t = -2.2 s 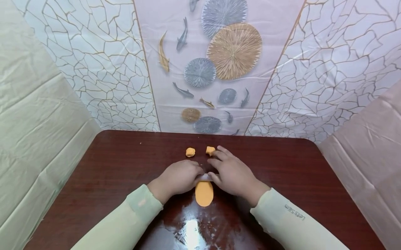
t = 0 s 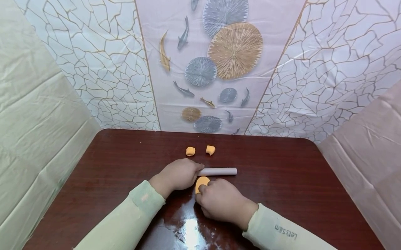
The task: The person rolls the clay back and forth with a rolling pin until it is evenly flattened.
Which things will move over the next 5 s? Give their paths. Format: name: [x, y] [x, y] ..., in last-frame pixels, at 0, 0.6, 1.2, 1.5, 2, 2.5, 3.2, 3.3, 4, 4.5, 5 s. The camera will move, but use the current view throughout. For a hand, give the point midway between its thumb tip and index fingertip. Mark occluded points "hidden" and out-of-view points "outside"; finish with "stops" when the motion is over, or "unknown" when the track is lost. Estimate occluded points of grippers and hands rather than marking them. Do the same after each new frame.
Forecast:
right hand: [207, 200] [205, 197] [206, 197] [205, 196] [205, 198] [206, 198] [205, 197] [205, 195] [203, 195] [202, 193] [207, 193]

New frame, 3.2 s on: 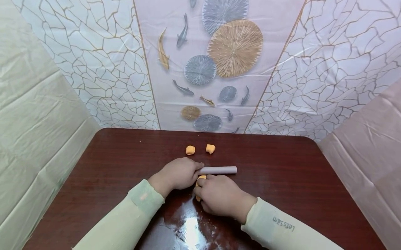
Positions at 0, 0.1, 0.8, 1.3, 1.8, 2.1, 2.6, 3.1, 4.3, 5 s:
flat orange clay oval: [199, 185] [199, 186] [199, 185] [200, 182] [200, 182] [199, 180] [201, 182] [201, 182] [250, 149] [250, 153]
right hand: [205, 196] [205, 195] [204, 194] [202, 192] [207, 193] [207, 188] [209, 193] [214, 186] [259, 152] [251, 163]

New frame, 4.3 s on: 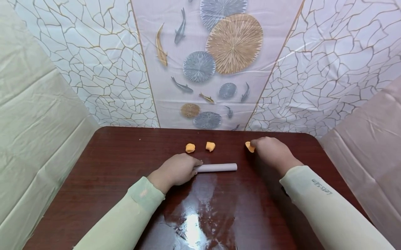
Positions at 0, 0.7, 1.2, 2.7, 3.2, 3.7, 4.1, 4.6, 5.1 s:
orange clay piece: [211, 147] [211, 147] [211, 147] [208, 146] [207, 148] [207, 174] [206, 181] stops
left hand: [205, 168] [204, 168] [203, 168] [196, 169] stops
right hand: [259, 150] [251, 160] [248, 163] [211, 146] [211, 149] [210, 174] [209, 181] [211, 179] [222, 165]

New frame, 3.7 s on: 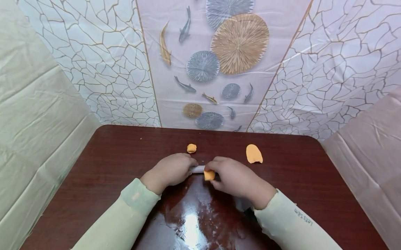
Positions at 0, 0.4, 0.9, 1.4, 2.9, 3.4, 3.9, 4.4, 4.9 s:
pale lilac rolling pin: [202, 169] [203, 169] [204, 169] [206, 168] [207, 178] [206, 181] [206, 182] [206, 185] [205, 190]
orange clay piece: [209, 176] [207, 183] [208, 184] [208, 184] [208, 184] [208, 184] [208, 187] stops
left hand: [197, 170] [197, 169] [198, 170] [197, 168] [197, 176] [199, 180] [204, 179] [204, 184] [204, 191]
right hand: [212, 175] [211, 182] [212, 180] [224, 166] [230, 181] [225, 178] [219, 181] [218, 185] unknown

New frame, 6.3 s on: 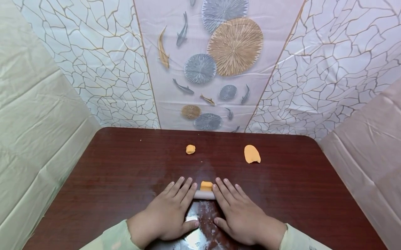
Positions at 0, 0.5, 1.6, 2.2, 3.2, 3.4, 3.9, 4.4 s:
pale lilac rolling pin: [204, 195] [204, 195] [205, 190] [205, 186] [205, 180] [205, 180] [205, 177] [205, 176]
right hand: [217, 200] [217, 199] [215, 185] [215, 180] [212, 166] [212, 164] unknown

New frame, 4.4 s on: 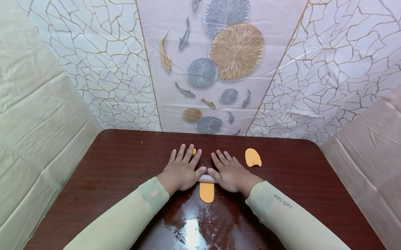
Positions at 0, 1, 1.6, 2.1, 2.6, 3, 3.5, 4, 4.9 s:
pale lilac rolling pin: [206, 178] hidden [207, 184] [206, 188] [206, 193] [205, 196] [205, 201] [205, 203] [205, 197]

